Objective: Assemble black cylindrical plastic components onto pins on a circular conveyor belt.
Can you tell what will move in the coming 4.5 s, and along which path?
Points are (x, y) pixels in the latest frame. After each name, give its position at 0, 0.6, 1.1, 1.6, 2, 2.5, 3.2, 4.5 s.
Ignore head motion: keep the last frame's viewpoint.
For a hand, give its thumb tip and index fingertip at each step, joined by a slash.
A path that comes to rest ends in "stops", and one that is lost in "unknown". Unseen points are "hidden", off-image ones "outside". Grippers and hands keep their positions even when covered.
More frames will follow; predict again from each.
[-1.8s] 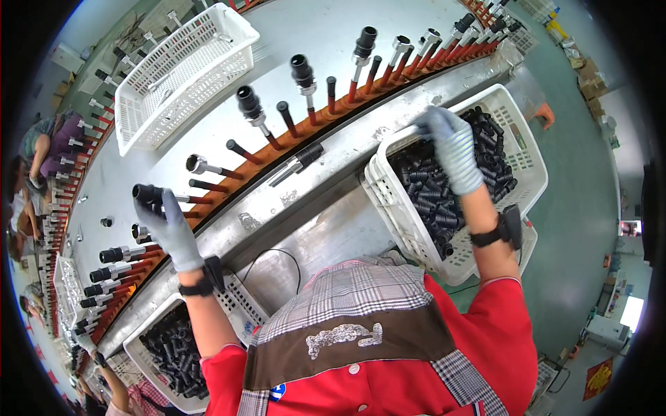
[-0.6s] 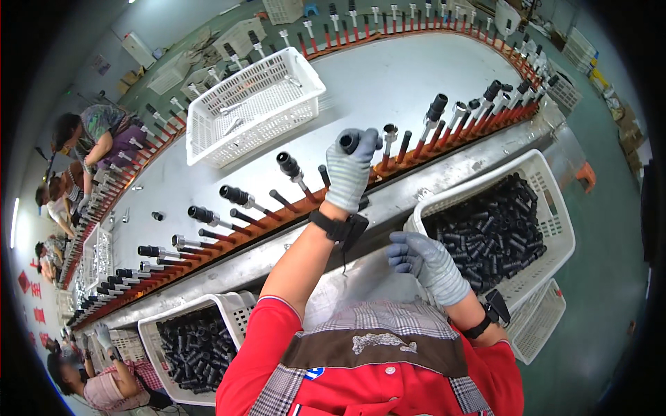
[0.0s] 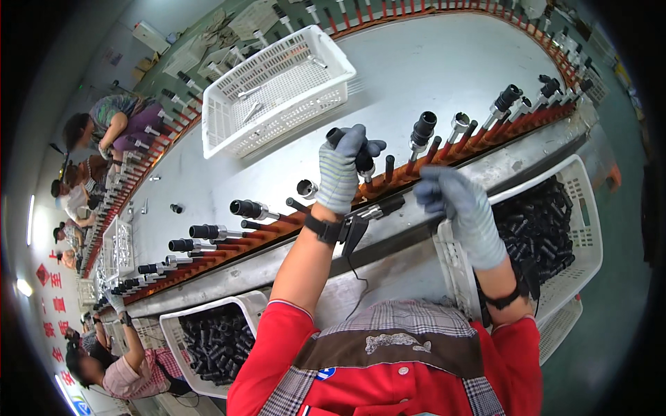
black cylindrical plastic sleeve: (341, 140) (226, 231) (193, 261) (182, 261) (176, 370) (176, 370) (176, 370) hidden
black cylindrical plastic sleeve: hidden hidden hidden hidden (486, 249) (367, 148) (275, 214) (181, 252)
left hand: (361, 127)/(369, 140) (285, 176)/(290, 179) (214, 214)/(218, 214) (195, 236)/(188, 238) (394, 296)/(391, 272) (391, 143)/(390, 146) (307, 196)/(300, 191) (207, 259)/(188, 253)
right hand: (447, 174)/(424, 174) (245, 189)/(259, 185) (202, 250)/(201, 232) (467, 240)/(469, 229) (485, 241)/(486, 234) (474, 270)/(464, 253) (280, 223)/(277, 192) (483, 267)/(486, 260)

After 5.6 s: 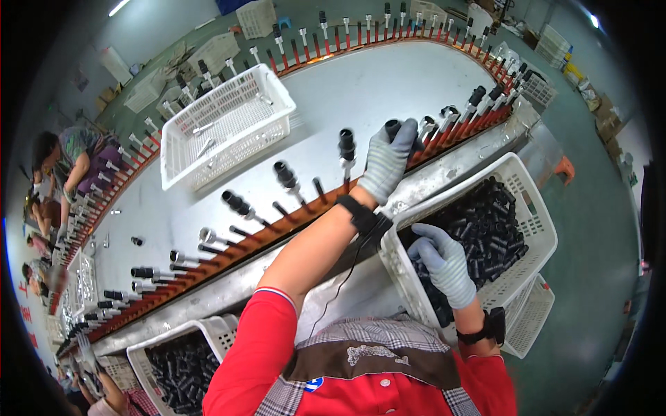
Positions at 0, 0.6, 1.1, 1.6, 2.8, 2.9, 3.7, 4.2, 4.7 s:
black cylindrical plastic sleeve: (393, 130) (387, 116) (338, 141) (276, 184) (158, 263) (158, 263) (158, 263) (158, 263) hidden
black cylindrical plastic sleeve: hidden hidden hidden hidden (401, 113) (391, 113) (222, 234) (115, 342) (115, 342)
left hand: (414, 126)/(415, 136) (401, 112)/(398, 117) (351, 151)/(344, 145) (288, 184)/(280, 182) (410, 104)/(411, 118) (400, 105)/(400, 121) (329, 163)/(324, 161) (253, 370)/(249, 357) (190, 363)/(189, 360)
right hand: (421, 243)/(415, 229) (453, 158)/(445, 152) (319, 143)/(321, 141) (429, 230)/(427, 229) (441, 237)/(436, 224) (450, 227)/(444, 218) (294, 158)/(293, 163) (327, 253)/(319, 234) (287, 339)/(280, 331)

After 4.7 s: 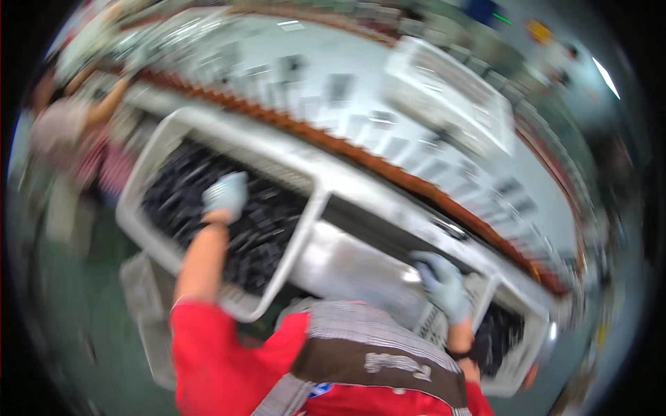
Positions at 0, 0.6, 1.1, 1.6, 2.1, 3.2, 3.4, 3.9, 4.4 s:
black cylindrical plastic sleeve: hidden (453, 261) (504, 178) (446, 136) (391, 105) (330, 79) stops
black cylindrical plastic sleeve: hidden hidden hidden hidden hidden (558, 197) (548, 175) (482, 131) (418, 111)
left hand: (239, 185)/(238, 182) (438, 267)/(455, 244) (516, 187)/(509, 191) (474, 141)/(467, 147) (421, 115)/(415, 116) (525, 173)/(520, 177) (516, 161)/(509, 166) (447, 134)/(445, 130) (385, 103)/(387, 99)
right hand: (420, 269)/(417, 257) (454, 253)/(460, 247) (509, 275)/(508, 266) (447, 133)/(452, 132) (462, 198)/(468, 186) (506, 282)/(499, 271) (502, 270)/(493, 261) (451, 126)/(458, 118) (401, 118)/(408, 109)

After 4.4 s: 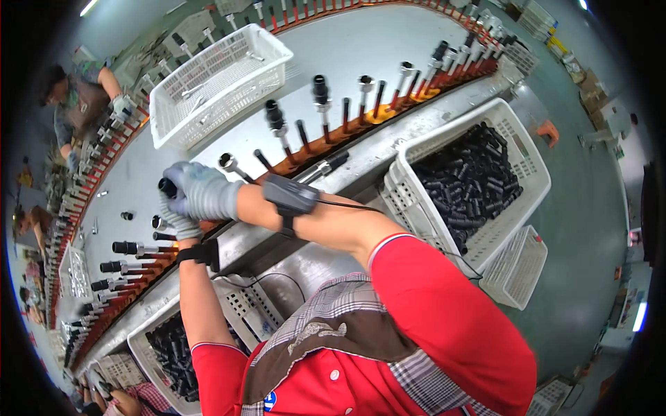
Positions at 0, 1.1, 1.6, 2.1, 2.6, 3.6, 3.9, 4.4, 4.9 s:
black cylindrical plastic sleeve: (169, 188) (132, 244) (132, 244) (132, 244) hidden hidden hidden hidden hidden
black cylindrical plastic sleeve: hidden (479, 133) (301, 101) (244, 129) (189, 183) (279, 128) (279, 128) hidden hidden
black cylindrical plastic sleeve: hidden hidden hidden hidden hidden (443, 158) (460, 124) (417, 86) (421, 39)
left hand: (172, 183)/(171, 176) (408, 182)/(404, 172) (298, 90)/(301, 102) (253, 134)/(252, 130) (188, 183)/(193, 174) (412, 170)/(408, 161) (462, 131)/(460, 128) (405, 93)/(403, 96) (411, 44)/(409, 51)
right hand: (173, 206)/(172, 185) (439, 171)/(433, 162) (407, 172)/(395, 166) (228, 158)/(223, 132) (214, 207)/(202, 173) (441, 171)/(441, 161) (453, 151)/(448, 136) (465, 210)/(456, 204) (476, 153)/(468, 146)

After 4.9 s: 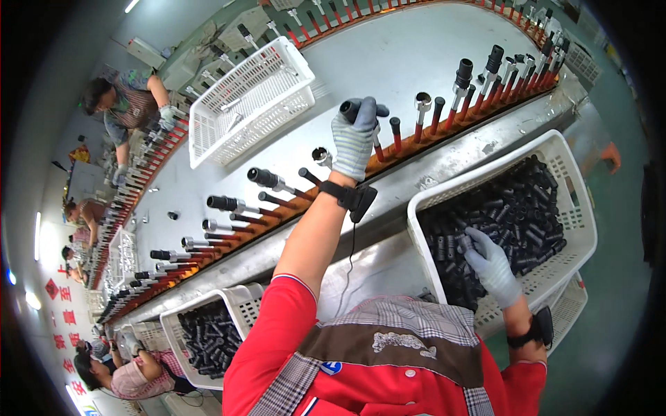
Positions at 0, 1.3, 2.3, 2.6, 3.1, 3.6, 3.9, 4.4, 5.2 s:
black cylindrical plastic sleeve: (354, 109) (166, 235) (159, 249) (159, 249) hidden hidden hidden hidden hidden
black cylindrical plastic sleeve: (467, 244) (195, 327) (275, 149) (248, 178) (213, 220) (188, 268) stops
black cylindrical plastic sleeve: hidden hidden hidden hidden hidden hidden (445, 241) (409, 288) (285, 142)
left hand: (370, 100)/(374, 107) (188, 214)/(191, 219) (297, 195)/(289, 175) (299, 145)/(295, 132) (231, 193)/(228, 178) (286, 275)/(288, 267) (362, 297)/(372, 284) (406, 301)/(414, 267) (299, 124)/(300, 129)
right hand: (469, 252)/(468, 234) (230, 336)/(235, 332) (319, 121)/(328, 118) (267, 155)/(274, 152) (239, 208)/(244, 193) (461, 259)/(465, 252) (441, 253)/(451, 248) (409, 303)/(406, 292) (447, 273)/(447, 263)

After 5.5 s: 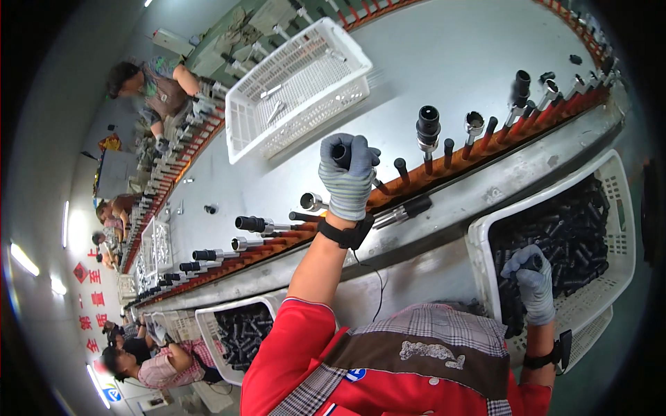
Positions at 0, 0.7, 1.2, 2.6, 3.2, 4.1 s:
black cylindrical plastic sleeve: (341, 155) (234, 238) (234, 238) (234, 238) hidden hidden
black cylindrical plastic sleeve: (532, 264) (407, 314) (434, 347) (271, 202) (252, 225) (221, 263)
left hand: (361, 136)/(356, 139) (263, 245)/(230, 237) (442, 325)/(462, 313) (305, 208)/(302, 207) (240, 316)/(236, 313) (285, 212)/(286, 211)
right hand: (519, 275)/(522, 261) (435, 302)/(429, 262) (443, 329)/(446, 310) (251, 206)/(265, 204) (308, 323)/(308, 306) (472, 292)/(475, 287)

